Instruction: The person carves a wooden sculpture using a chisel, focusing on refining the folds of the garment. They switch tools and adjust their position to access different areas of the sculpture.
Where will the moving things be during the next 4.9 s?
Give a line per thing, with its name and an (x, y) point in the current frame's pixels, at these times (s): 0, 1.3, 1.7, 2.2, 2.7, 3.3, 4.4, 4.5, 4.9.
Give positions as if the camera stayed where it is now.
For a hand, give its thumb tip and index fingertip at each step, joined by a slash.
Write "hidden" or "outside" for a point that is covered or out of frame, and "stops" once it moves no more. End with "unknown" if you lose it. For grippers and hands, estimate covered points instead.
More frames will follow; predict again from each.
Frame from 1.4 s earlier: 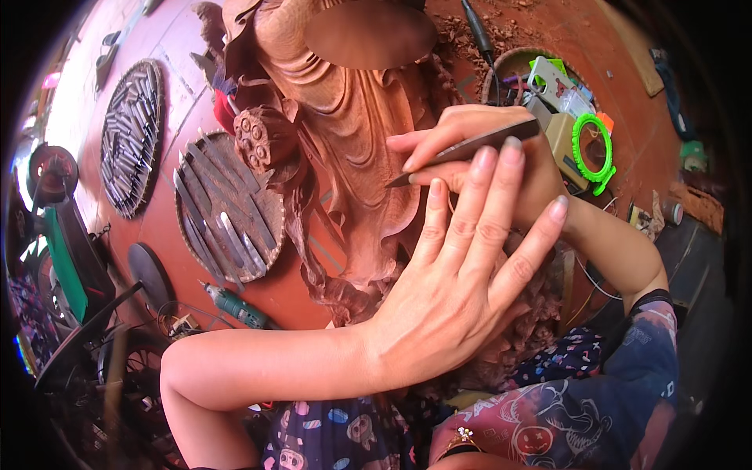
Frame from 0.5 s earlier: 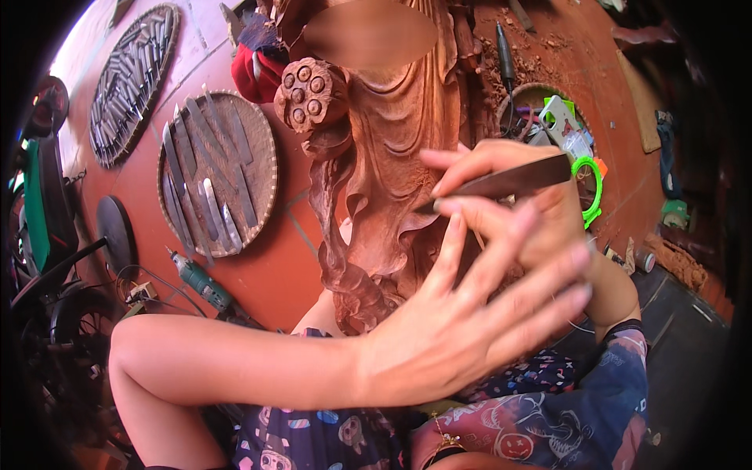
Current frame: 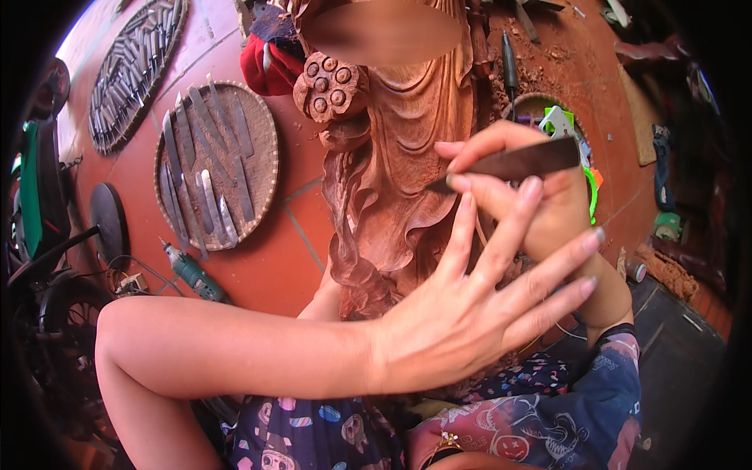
flat dark metal chisel: (503, 166) (497, 201) (490, 191) (503, 162) (496, 154) (504, 153) (504, 141) (508, 155) (495, 164)
left hand: (517, 329)/(575, 281) (511, 322)/(564, 270) (501, 300)/(565, 272) (521, 300)/(581, 254) (516, 288)/(577, 236) (518, 299)/(578, 246) (520, 265)/(576, 208) (523, 276)/(580, 221) (517, 285)/(571, 231)
right hand: (459, 183)/(455, 176) (479, 224)/(473, 210) (476, 210)/(473, 202) (473, 185)/(469, 175) (469, 182)/(464, 163) (470, 167)/(464, 149) (474, 169)/(474, 150) (481, 183)/(475, 170) (475, 182)/(470, 177)

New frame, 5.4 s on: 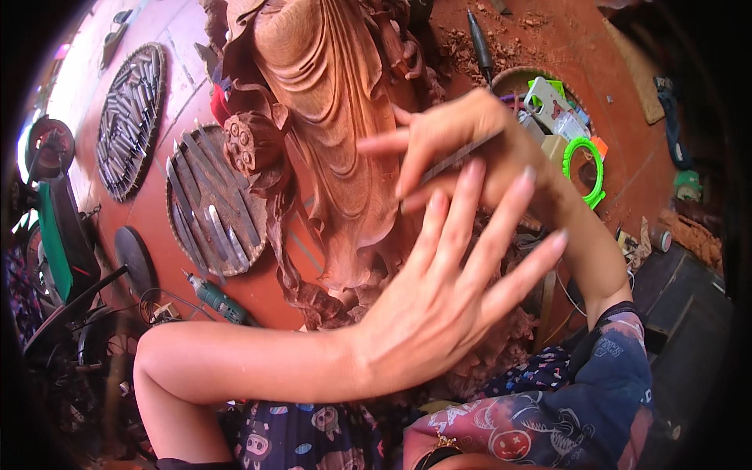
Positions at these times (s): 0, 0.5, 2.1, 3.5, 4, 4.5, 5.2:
flat dark metal chisel: (449, 162) (441, 137) (444, 149) (448, 167) (440, 158) (436, 121) (445, 135)
left hand: (494, 293)/(551, 231) (496, 279)/(548, 209) (490, 293)/(544, 226) (480, 304)/(535, 248) (468, 273)/(544, 219) (472, 254)/(544, 192) (483, 269)/(537, 206)
right hand: (422, 197)/(406, 185) (412, 181)/(408, 162) (415, 194)/(414, 182) (424, 198)/(418, 186) (435, 171)/(412, 167) (431, 154)/(415, 153) (428, 165)/(416, 158)

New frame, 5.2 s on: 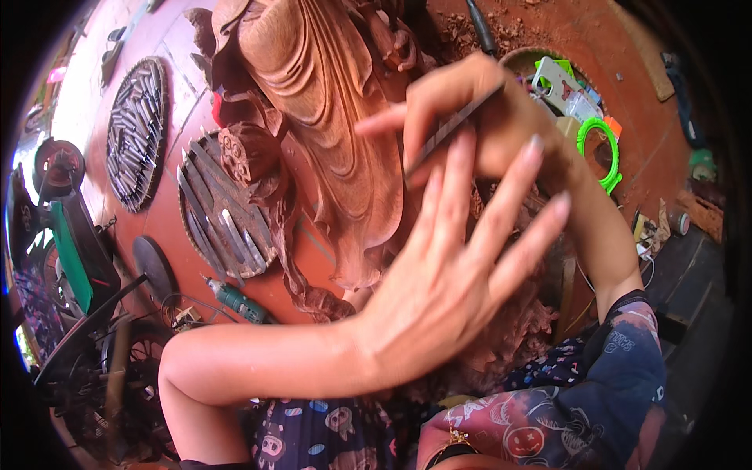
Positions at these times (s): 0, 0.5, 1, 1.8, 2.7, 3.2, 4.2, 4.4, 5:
flat dark metal chisel: (447, 129) (450, 85) (455, 125) (448, 105) (437, 82) (440, 99) (449, 86) (445, 103) (441, 94)
left hand: (495, 267)/(548, 199) (503, 250)/(559, 174) (506, 285)/(553, 218) (489, 241)/(556, 176) (495, 222)/(547, 147) (503, 238)/(561, 165) (523, 243)/(572, 161) (519, 254)/(572, 174) (521, 243)/(568, 154)
right hand: (432, 161)/(417, 155) (420, 125)/(402, 93) (434, 164)/(422, 144) (428, 136)/(410, 128) (423, 114)/(414, 104) (421, 133)/(410, 118) (435, 134)/(417, 122) (435, 149)/(417, 131) (432, 135)/(416, 136)

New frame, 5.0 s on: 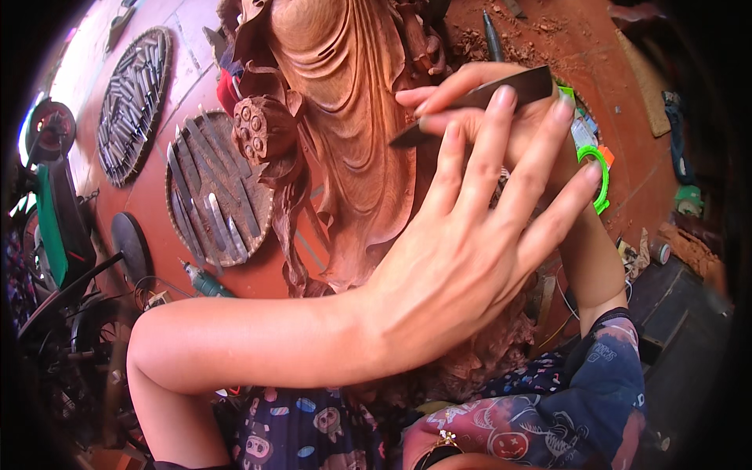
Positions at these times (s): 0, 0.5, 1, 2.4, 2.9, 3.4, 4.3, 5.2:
flat dark metal chisel: (470, 102) (468, 152) (469, 168) (465, 189) (472, 169) (467, 148) (470, 152) (481, 129)
left hand: (523, 253)/(576, 175) (518, 280)/(572, 204) (510, 300)/(567, 231) (489, 301)/(544, 243) (495, 295)/(552, 231) (503, 285)/(550, 211) (500, 279)/(545, 207) (488, 295)/(546, 241)
right hand: (458, 140)/(438, 138) (438, 163)/(427, 152) (433, 176)/(425, 166) (464, 202)/(430, 188) (444, 183)/(433, 167) (449, 180)/(431, 165) (470, 180)/(441, 175) (451, 150)/(447, 135)

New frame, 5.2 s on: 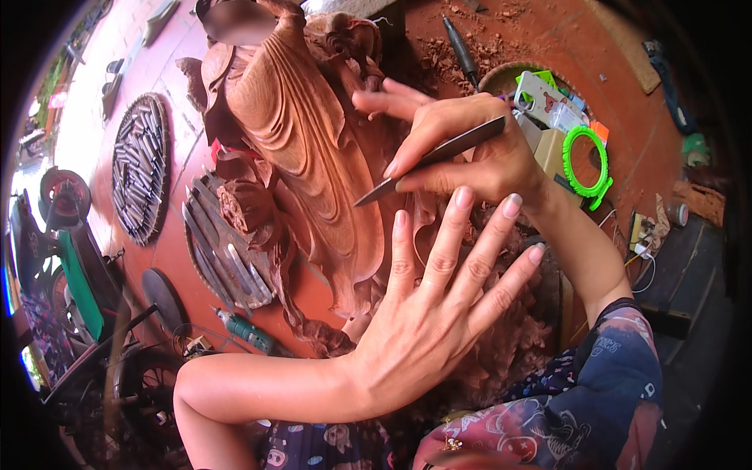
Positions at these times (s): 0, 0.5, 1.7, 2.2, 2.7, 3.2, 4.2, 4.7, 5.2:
flat dark metal chisel: (430, 157) (420, 153) (410, 135) (416, 143) (408, 120) (400, 109) (477, 206) (484, 65) (430, 122)
left hand: (477, 311)/(526, 249) (488, 286)/(535, 218) (471, 247)/(506, 161) (473, 241)/(503, 150) (465, 233)/(496, 139) (446, 214)/(496, 123) (433, 360)/(402, 353) (431, 379)/(444, 358) (488, 348)/(530, 303)
right hand: (407, 185)/(396, 174) (404, 185)/(389, 176) (410, 167)/(388, 150) (410, 160)/(388, 142) (413, 142)/(380, 134) (419, 105)/(376, 115) (468, 266)/(464, 212) (513, 39)/(430, 53) (380, 169)/(360, 155)

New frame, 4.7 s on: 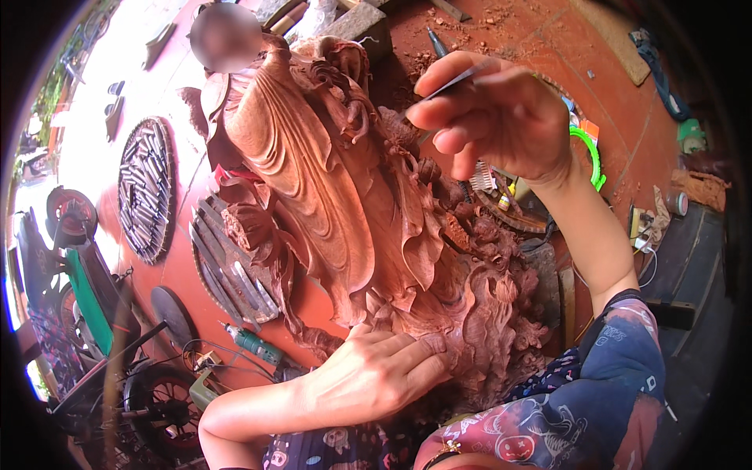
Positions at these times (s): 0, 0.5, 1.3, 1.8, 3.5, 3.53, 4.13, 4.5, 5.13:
flat dark metal chisel: (449, 85) (404, 142) (349, 153) (349, 150) (333, 147) (332, 140) (406, 66) (392, 77) (213, 191)
left hand: (428, 382)/(438, 361) (476, 349)/(514, 304) (483, 309)/(533, 259) (478, 280)/(519, 221) (473, 269)/(487, 199) (474, 268)/(488, 196) (463, 391)/(496, 355) (411, 385)/(426, 362) (222, 270)/(231, 259)
right hand: (473, 56)/(400, 78) (363, 188)/(345, 176) (353, 199)/(333, 177) (366, 239)/(347, 218) (337, 216)/(326, 203) (335, 208)/(325, 195) (399, 70)/(377, 81) (383, 101)/(361, 94) (233, 271)/(232, 210)

